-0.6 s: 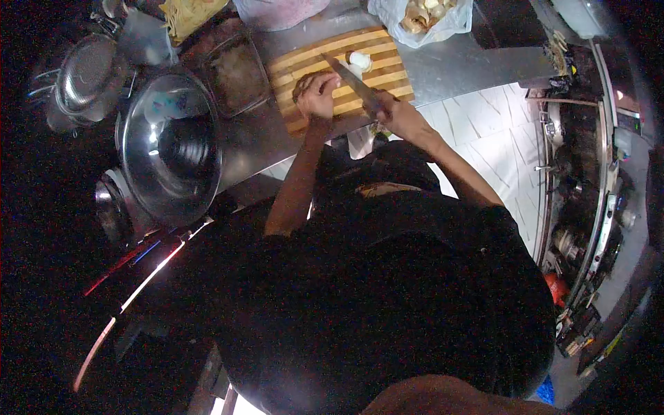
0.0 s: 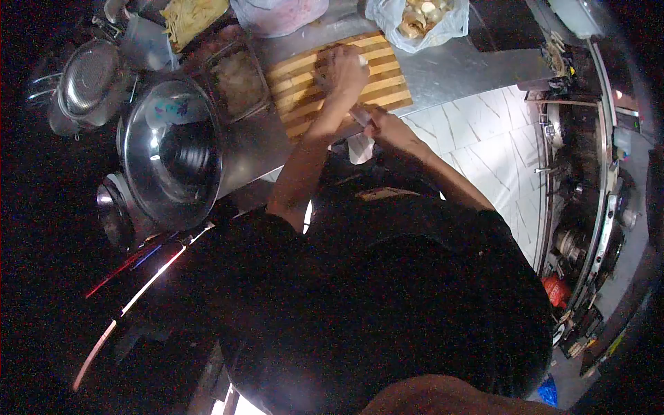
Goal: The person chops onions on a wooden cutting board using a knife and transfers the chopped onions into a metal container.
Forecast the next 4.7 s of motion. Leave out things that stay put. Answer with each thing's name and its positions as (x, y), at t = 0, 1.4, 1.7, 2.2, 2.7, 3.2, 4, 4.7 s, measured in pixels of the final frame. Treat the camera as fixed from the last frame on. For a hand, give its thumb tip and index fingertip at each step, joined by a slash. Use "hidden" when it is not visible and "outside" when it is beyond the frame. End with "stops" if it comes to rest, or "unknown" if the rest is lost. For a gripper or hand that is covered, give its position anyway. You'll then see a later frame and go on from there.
kitchen knife with white handle: (359, 113) (365, 102) stops
white onion pieces: (361, 62) (336, 79) stops
left hand: (368, 66)/(357, 52) (336, 82)/(332, 79) stops
right hand: (368, 128)/(367, 114) (373, 118)/(376, 107) (383, 121)/(385, 110) stops

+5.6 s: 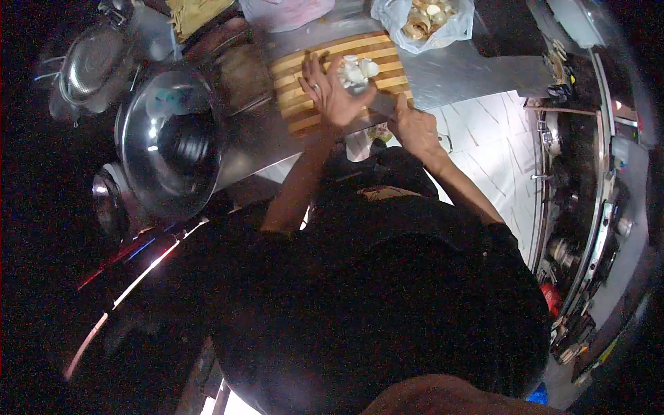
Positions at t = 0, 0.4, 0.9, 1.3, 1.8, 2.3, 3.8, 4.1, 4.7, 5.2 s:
kitchen knife with white handle: (382, 104) (410, 106) (370, 105) (321, 78) (266, 72) (328, 82) (364, 114) (315, 89) (302, 81) (390, 97)
white onion pieces: (356, 72) (368, 70) (346, 65) (277, 36) (253, 73) (243, 69) stops
small white onion scrap: hidden hidden hidden hidden hidden hidden (328, 86) (256, 66) hidden hidden
left hand: (369, 88)/(337, 56) (369, 63)/(359, 48) (353, 58)/(348, 56) (287, 24)/(279, 23) (245, 57)/(233, 54) (221, 56)/(222, 51) (336, 92)/(326, 77) (257, 69)/(240, 53) (245, 92)/(243, 57) (239, 68)/(234, 54)
right hand: (395, 119)/(404, 105) (420, 128)/(422, 123) (369, 114)/(368, 112) (326, 94)/(326, 88) (272, 83)/(275, 82) (341, 97)/(343, 89) (375, 126)/(367, 104) (332, 91)/(309, 68) (307, 85)/(297, 66) (424, 116)/(408, 92)

